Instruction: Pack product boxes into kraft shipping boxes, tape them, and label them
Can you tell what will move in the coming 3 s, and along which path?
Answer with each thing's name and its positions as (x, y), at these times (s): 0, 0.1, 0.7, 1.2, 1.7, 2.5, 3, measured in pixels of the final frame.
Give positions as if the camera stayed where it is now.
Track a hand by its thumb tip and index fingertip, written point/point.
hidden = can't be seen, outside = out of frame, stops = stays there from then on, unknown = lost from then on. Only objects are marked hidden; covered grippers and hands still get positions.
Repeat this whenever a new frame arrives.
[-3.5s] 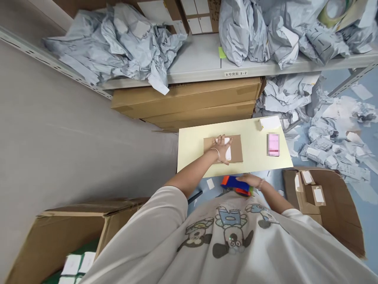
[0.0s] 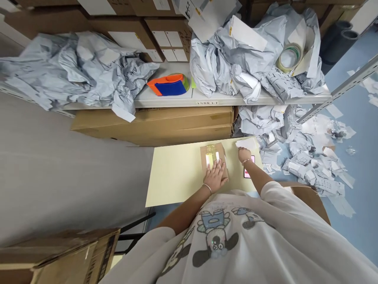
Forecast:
small kraft shipping box: (214, 161) (215, 162) (219, 167) stops
white shipping label: (246, 144) (246, 144) (245, 148) (234, 144) (227, 142) (236, 170) (228, 182)
folded strip of white labels: (250, 146) (250, 146) (250, 144) (248, 146) (246, 143) (248, 153) (248, 153)
left hand: (226, 178)/(224, 164) (226, 177)/(225, 164) (241, 141)/(241, 140) (230, 138)/(229, 138) (224, 137)/(217, 140) (240, 172)/(237, 171) (229, 181)/(233, 184)
right hand: (241, 152)/(240, 151) (242, 148)/(241, 149) (241, 152)/(238, 148) (242, 146)/(243, 145) (250, 136)/(250, 134) (235, 170)/(236, 172) (226, 183)/(228, 184)

